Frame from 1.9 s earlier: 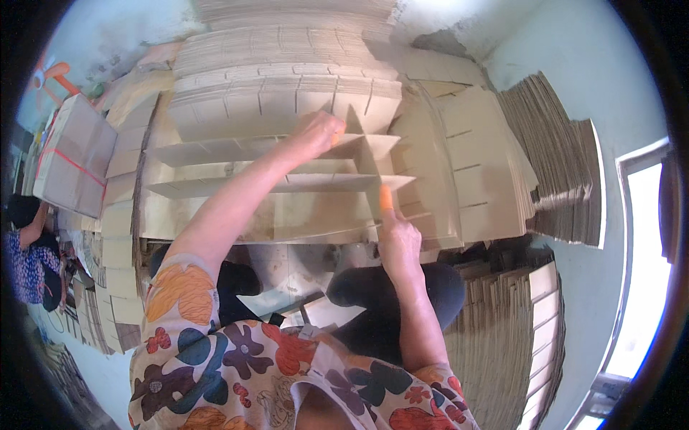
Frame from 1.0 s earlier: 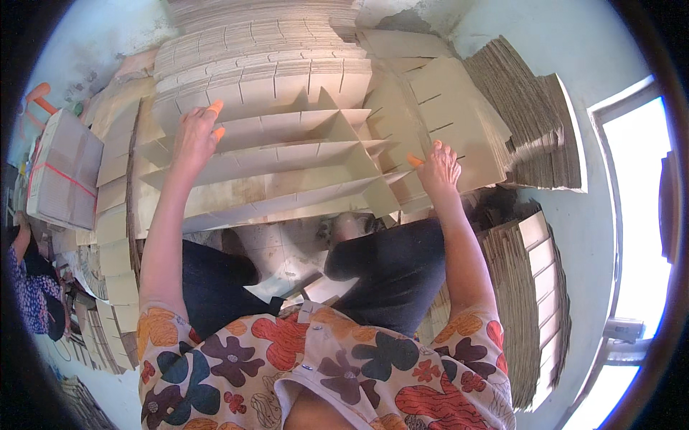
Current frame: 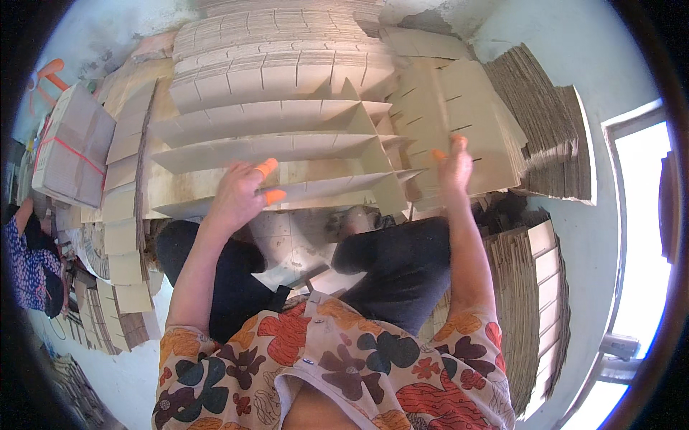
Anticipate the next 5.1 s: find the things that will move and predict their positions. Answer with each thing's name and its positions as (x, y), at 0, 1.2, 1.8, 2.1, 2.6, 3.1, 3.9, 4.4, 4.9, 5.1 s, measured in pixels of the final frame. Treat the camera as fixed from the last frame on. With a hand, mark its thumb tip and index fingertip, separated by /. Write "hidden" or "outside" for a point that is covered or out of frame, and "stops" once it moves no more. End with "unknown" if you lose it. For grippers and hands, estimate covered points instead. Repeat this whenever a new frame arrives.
cardboard partition grid: (285, 150) (262, 151) (260, 149) (259, 152) (260, 154) (264, 156) (254, 156) (249, 159) stops
short slotted cardboard strip: hidden (366, 129) (359, 128) (344, 139) (337, 145) (310, 126) stops
short slotted cardboard strip: hidden hidden hidden hidden hidden (398, 140) (341, 131) (322, 138) (311, 144) (301, 145)
bunch of slotted cardboard strips: (428, 124) hidden (384, 141) stops
left hand: (275, 188)/(273, 162) (325, 188)/(325, 172) (327, 180)/(329, 172) (326, 178)/(329, 174) (331, 176)/(331, 173) (327, 182)/(322, 163) (291, 187)/(292, 178) (288, 183)/(287, 185) (290, 179)/(290, 179) (291, 179)/(293, 178)
right hand: (440, 150)/(456, 141) (412, 154)/(419, 120) (401, 148)/(407, 115) (384, 156)/(383, 124) (374, 176)/(369, 149) (411, 154)/(437, 135) (367, 141)/(376, 103) (336, 135)/(339, 109) (325, 147)/(327, 121) (322, 154)/(333, 150)

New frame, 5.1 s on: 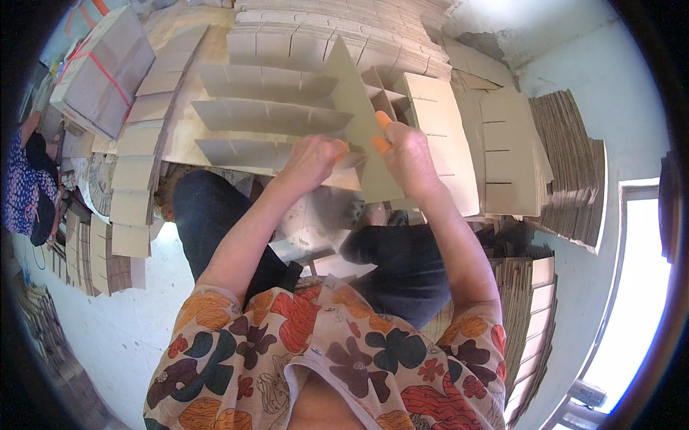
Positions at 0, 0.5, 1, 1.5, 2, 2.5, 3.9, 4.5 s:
cardboard partition grid: (296, 120) (299, 118) (305, 122) (311, 123) (313, 122) (295, 122) (292, 116) (308, 117)
short slotted cardboard strip: (360, 124) (363, 121) (357, 130) (345, 120) stops
short slotted cardboard strip: hidden hidden hidden (441, 146) (485, 123) (354, 105) (324, 111) (318, 122)
left hand: (335, 155)/(336, 154) (332, 154)/(334, 154) (338, 156)/(340, 151) (314, 158)/(315, 136) (303, 154)/(304, 133) (294, 153)/(292, 152) (296, 148)/(296, 146) (296, 147)/(300, 141)
right hand: (377, 138)/(388, 137) (380, 140)/(382, 135) (386, 139)/(389, 131) (462, 158)/(465, 162) (499, 141)/(506, 137) (367, 114)/(380, 78) (332, 116)/(338, 112) (323, 150)/(330, 136)

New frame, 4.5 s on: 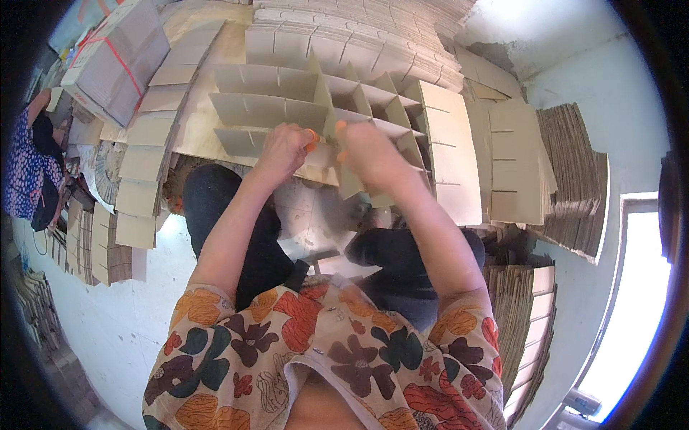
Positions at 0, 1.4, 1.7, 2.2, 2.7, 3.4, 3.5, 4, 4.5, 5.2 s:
cardboard partition grid: (321, 118) (290, 129) (290, 129) (290, 129) (282, 115) (315, 114) (316, 115) (317, 125) (315, 127) (324, 172)
short slotted cardboard strip: hidden (446, 116) (350, 113) (321, 102) (308, 98) (292, 124) (290, 122) stops
short slotted cardboard strip: hidden hidden hidden hidden hidden hidden hidden (443, 145) (455, 139) (268, 87)
left hand: (308, 147)/(312, 141) (455, 416)/(532, 379) (448, 417)/(526, 384) (320, 382)/(304, 317) (262, 142)/(264, 138) (266, 143)/(269, 135) (266, 144)/(269, 131) (261, 144)/(255, 116) (254, 138)/(244, 113) (243, 140)/(241, 129)
right hand: (335, 151)/(343, 138) (481, 124)/(486, 115) (380, 99)/(393, 76) (342, 87)/(352, 61) (323, 86)/(328, 59) (293, 114)/(297, 109) (298, 117)/(306, 111) (459, 157)/(470, 158) (484, 148)/(484, 152) (291, 86)/(302, 58)

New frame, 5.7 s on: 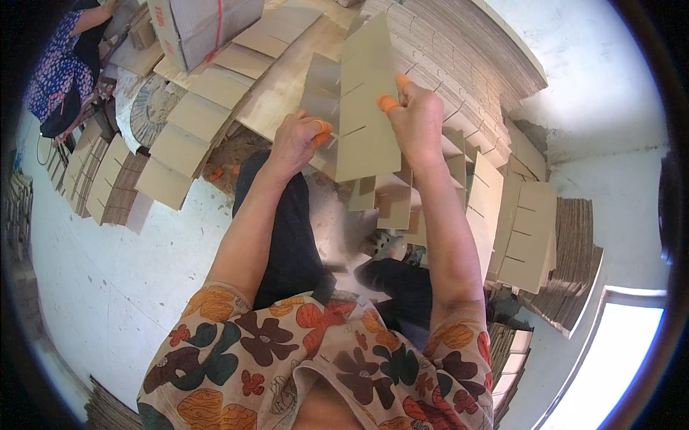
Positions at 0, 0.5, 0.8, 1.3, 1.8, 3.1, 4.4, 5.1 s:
cardboard partition grid: (390, 188) (404, 146) (404, 144) (396, 143) (395, 152) (403, 162) hidden hidden
short slotted cardboard strip: (367, 102) (350, 110) (348, 111) (339, 116) (342, 96) hidden hidden hidden
bunch of slotted cardboard strips: (483, 210) (483, 210) (483, 210) (483, 210) (483, 210) (531, 235) hidden hidden
left hand: (326, 138)/(330, 128) (325, 138)/(330, 128) (326, 136)/(332, 126) (325, 136)/(333, 125) (329, 149)/(355, 115) (313, 132)/(333, 122) (447, 123)/(449, 111) (472, 132)/(476, 134)
right hand: (386, 101)/(395, 90) (361, 113)/(367, 109) (354, 112)/(359, 109) (341, 125)/(344, 125) (348, 161)/(356, 165) (542, 251)/(537, 249) (526, 190)/(543, 184) (527, 193)/(547, 190)

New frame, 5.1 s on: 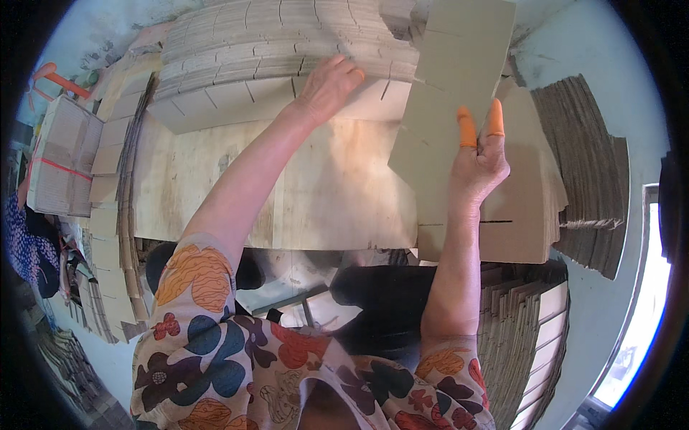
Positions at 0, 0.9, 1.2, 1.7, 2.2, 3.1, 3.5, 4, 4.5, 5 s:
short slotted cardboard strip: (450, 97) (436, 107) (418, 105) (404, 108) (414, 96) (414, 108) (420, 136) (408, 130) (409, 130) (416, 128)
long slotted cardboard strip: (282, 102) (272, 153) (281, 177) (276, 182) (309, 188) (308, 196) (307, 211) (313, 208) stops
long slotted cardboard strip: hidden hidden hidden hidden (274, 96) (283, 124) (313, 151) (318, 161) stops
left hand: (347, 83)/(356, 80) (372, 143)/(373, 142) (389, 182)/(392, 176) (373, 178)/(376, 168) (351, 83)/(356, 71) (370, 107)/(372, 107) (380, 106)/(371, 85) (348, 78)/(354, 71) (355, 76)/(358, 72) (360, 82)/(361, 76)
right hand: (468, 124)/(497, 103) (450, 123)/(472, 100) (432, 130)/(453, 106) (406, 173)/(427, 140) (410, 181)/(439, 136) (416, 190)/(434, 145) (413, 215)/(431, 175) (404, 209)/(417, 171) (403, 212)/(420, 172) (407, 211)/(426, 175)

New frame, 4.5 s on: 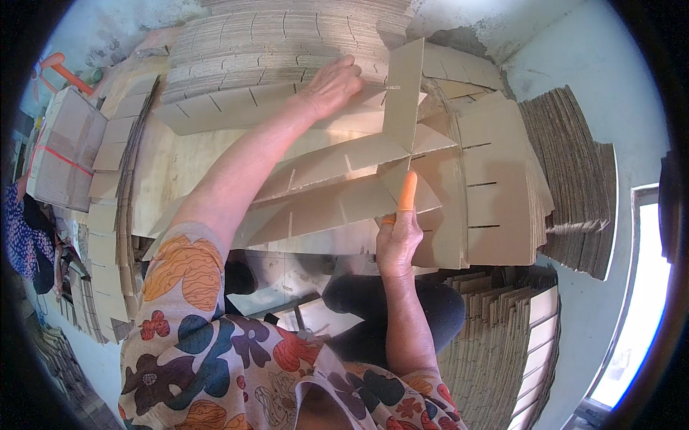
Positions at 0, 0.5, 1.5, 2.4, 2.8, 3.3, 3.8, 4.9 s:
short slotted cardboard strip: (402, 140) (408, 138) (408, 140) (397, 168) (388, 173) (379, 175) stops
long slotted cardboard strip: (307, 212) (309, 212) (309, 213) (295, 238) (290, 243) (284, 246) (281, 245) (286, 234)
long slotted cardboard strip: (312, 169) (317, 166) (317, 171) (307, 192) (297, 200) (290, 204) (284, 201) (285, 200)
long slotted cardboard strip: (280, 104) (280, 107) (281, 108) (282, 125) (278, 135) (263, 152) (263, 151) (248, 152)
left hand: (353, 89)/(355, 85) (357, 95)/(358, 89) (364, 90)/(362, 87) (360, 117)/(369, 118) (346, 123)/(350, 124) (332, 132)/(336, 132) (335, 134)/(338, 136) (316, 175)/(331, 141)
right hand: (395, 218)/(411, 179) (398, 217)/(417, 181) (399, 221)/(419, 181) (394, 244)/(414, 203) (396, 250)/(410, 208) (392, 253)/(397, 208) (392, 245)/(397, 205) (406, 231)/(405, 202)

